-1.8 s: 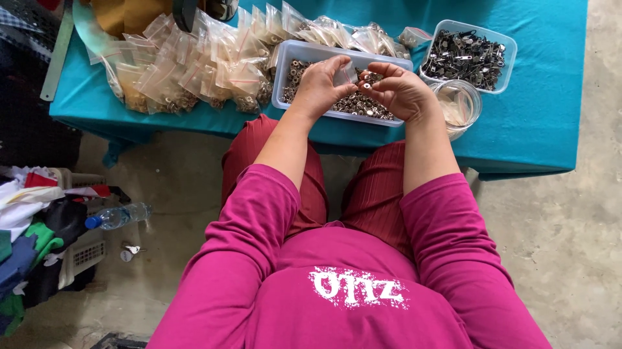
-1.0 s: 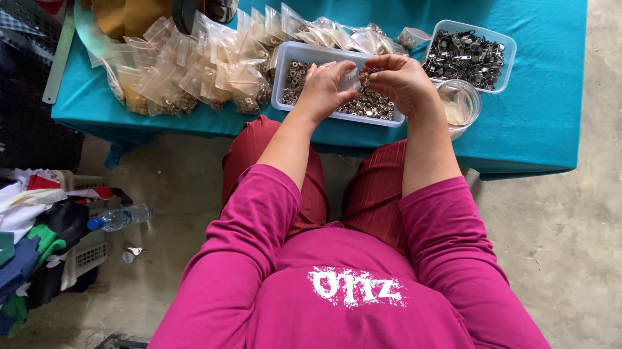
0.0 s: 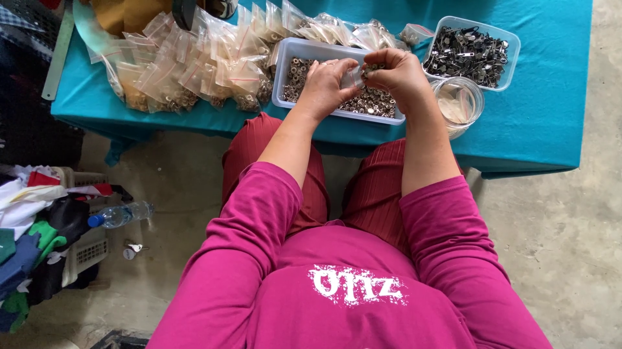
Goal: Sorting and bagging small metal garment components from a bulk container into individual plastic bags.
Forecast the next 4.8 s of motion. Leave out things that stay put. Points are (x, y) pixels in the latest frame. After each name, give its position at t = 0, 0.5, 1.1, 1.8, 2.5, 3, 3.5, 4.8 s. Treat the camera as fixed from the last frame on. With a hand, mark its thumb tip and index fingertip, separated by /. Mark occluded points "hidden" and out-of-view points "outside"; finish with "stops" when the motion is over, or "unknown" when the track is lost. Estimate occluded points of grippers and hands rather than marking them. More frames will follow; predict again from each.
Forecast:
small clear zip bag: (351, 77) (352, 78) (352, 77) (352, 78) (336, 54) (335, 55) (343, 69) (350, 79)
left hand: (360, 91)/(358, 66) (360, 92)/(357, 66) (360, 92)/(358, 69) (359, 93)/(358, 67) (352, 59)/(342, 39) (350, 60)/(339, 40) (355, 80)/(346, 55) (358, 94)/(355, 69)
right hand: (365, 77)/(364, 60) (366, 75)/(364, 64) (363, 79)/(361, 65) (366, 80)/(361, 66) (344, 105)/(334, 78) (364, 95)/(352, 95) (373, 63)/(373, 58) (363, 82)/(365, 66)

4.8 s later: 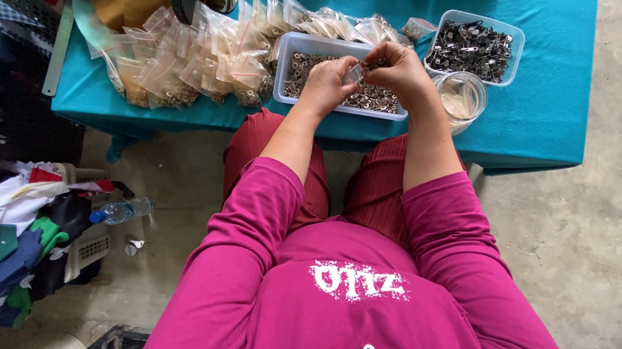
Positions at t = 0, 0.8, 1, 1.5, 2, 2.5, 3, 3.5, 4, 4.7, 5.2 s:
small clear zip bag: (352, 75) (352, 74) (353, 74) (352, 74) (353, 75) (353, 75) (353, 75) (353, 75) (355, 73) (360, 66) (380, 50)
left hand: (360, 90)/(357, 65) (357, 88)/(356, 67) (357, 88)/(356, 67) (358, 87)/(357, 65) (358, 88)/(356, 68) (357, 88)/(358, 69) (356, 87)/(358, 68) (356, 87)/(358, 67) (358, 85)/(360, 68) (365, 81)/(367, 74) (349, 63)/(347, 42)
right hand: (365, 78)/(367, 61) (364, 75)/(364, 58) (364, 76)/(362, 61) (362, 70)/(361, 59) (362, 73)/(362, 59) (361, 72)/(359, 62) (366, 72)/(359, 61) (359, 69)/(356, 63) (368, 81)/(356, 73) (375, 51)/(380, 23) (394, 40)/(393, 42)

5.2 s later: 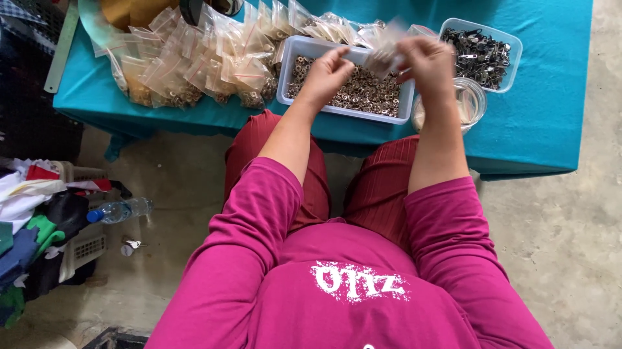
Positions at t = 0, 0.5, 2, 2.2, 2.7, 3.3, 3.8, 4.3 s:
small clear zip bag: (385, 54) (425, 34) (423, 59) stops
small clear zip bag: hidden hidden (467, 92) (422, 66) (387, 65) (353, 68) (354, 57) (356, 65)
bunch of empty clear zip bags: hidden hidden (479, 81) (458, 63) (418, 76) hidden hidden hidden
left hand: (352, 66)/(350, 46) (340, 52)/(336, 38) (358, 61)/(358, 47) (369, 71)/(378, 66) (363, 58)/(371, 57) (360, 55)/(352, 68) (355, 57)/(363, 57) (353, 74)/(364, 64)
right hand: (398, 45)/(396, 47) (430, 38)/(422, 42) (489, 80)/(483, 76) (463, 62)/(460, 59) (431, 65)/(433, 65) (460, 79)/(465, 53) (347, 69)/(354, 65) (352, 66)/(355, 66)

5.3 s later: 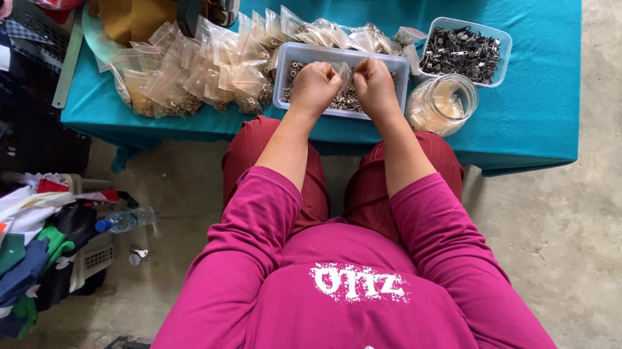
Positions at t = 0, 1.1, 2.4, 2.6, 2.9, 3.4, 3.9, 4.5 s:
small clear zip bag: (344, 76) (321, 103) (332, 110) (329, 116) (328, 92) (326, 75) (334, 72) (327, 71)
left hand: (337, 75)/(333, 85) (347, 80)/(348, 96) (353, 109)/(359, 101) (352, 113)/(354, 110) (342, 84)/(351, 77) (344, 73)/(338, 52) (346, 88)/(339, 60) (339, 81)/(330, 53)
right hand: (358, 74)/(358, 74) (342, 90)/(342, 88) (347, 123)/(339, 123) (344, 117)/(333, 113) (372, 62)/(359, 69) (345, 98)/(350, 97) (350, 108)/(354, 101) (349, 90)/(348, 84)

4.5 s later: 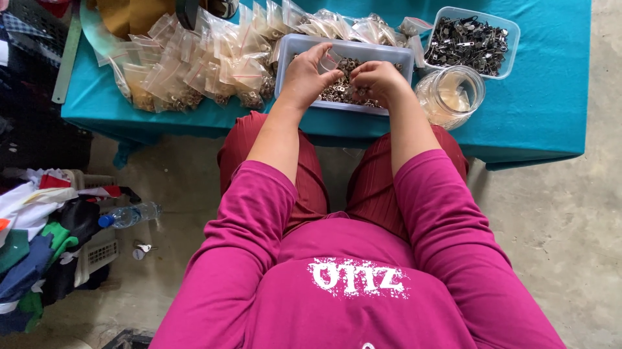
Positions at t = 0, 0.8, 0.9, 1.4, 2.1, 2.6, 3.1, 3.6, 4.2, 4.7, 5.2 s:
small clear zip bag: (329, 63) (341, 69) stops
handful of metal snap parts: (362, 92) (363, 65) (361, 66) (359, 67) (359, 63) (357, 64) (359, 62) (361, 59) (362, 61) (364, 61) hidden
left hand: (342, 73)/(333, 44) (349, 84)/(346, 54) (349, 86)/(348, 56) (351, 89)/(354, 64) (353, 86)/(356, 62) (352, 85)/(357, 61) (352, 84)/(356, 63) stops
right hand: (352, 83)/(351, 76) (367, 63)/(368, 52) (364, 66)/(365, 55) (356, 69)/(357, 59) (356, 65)/(358, 55) (356, 72)/(350, 57) (355, 75)/(352, 58) (352, 70)/(352, 55) (356, 67)/(346, 58) (350, 66)/(345, 59) (355, 60)/(344, 51)

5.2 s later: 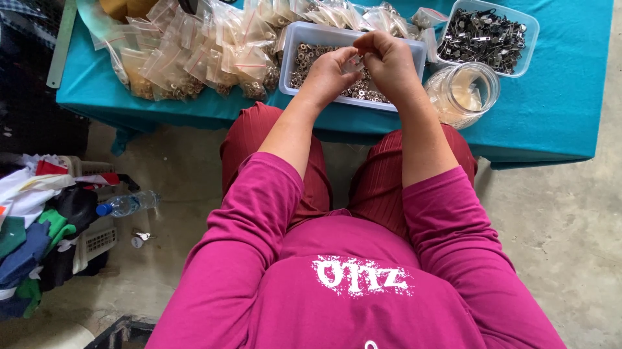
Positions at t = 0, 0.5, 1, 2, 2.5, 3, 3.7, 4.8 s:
small clear zip bag: (352, 65) (351, 64) (345, 54) (326, 41) (336, 48) (352, 66) stops
left hand: (360, 75)/(364, 53) (360, 74)/(362, 53) (356, 63)/(351, 38) (342, 40)/(322, 13) (348, 54)/(339, 25) (359, 79)/(358, 48) (362, 79)/(364, 49) (362, 76)/(367, 46)
right hand: (366, 54)/(354, 44) (393, 35)/(354, 18) (373, 40)/(365, 35) (376, 89)/(360, 84) (371, 64)/(372, 48) (378, 59)/(379, 45) (366, 62)/(365, 47) (365, 64)/(357, 51)

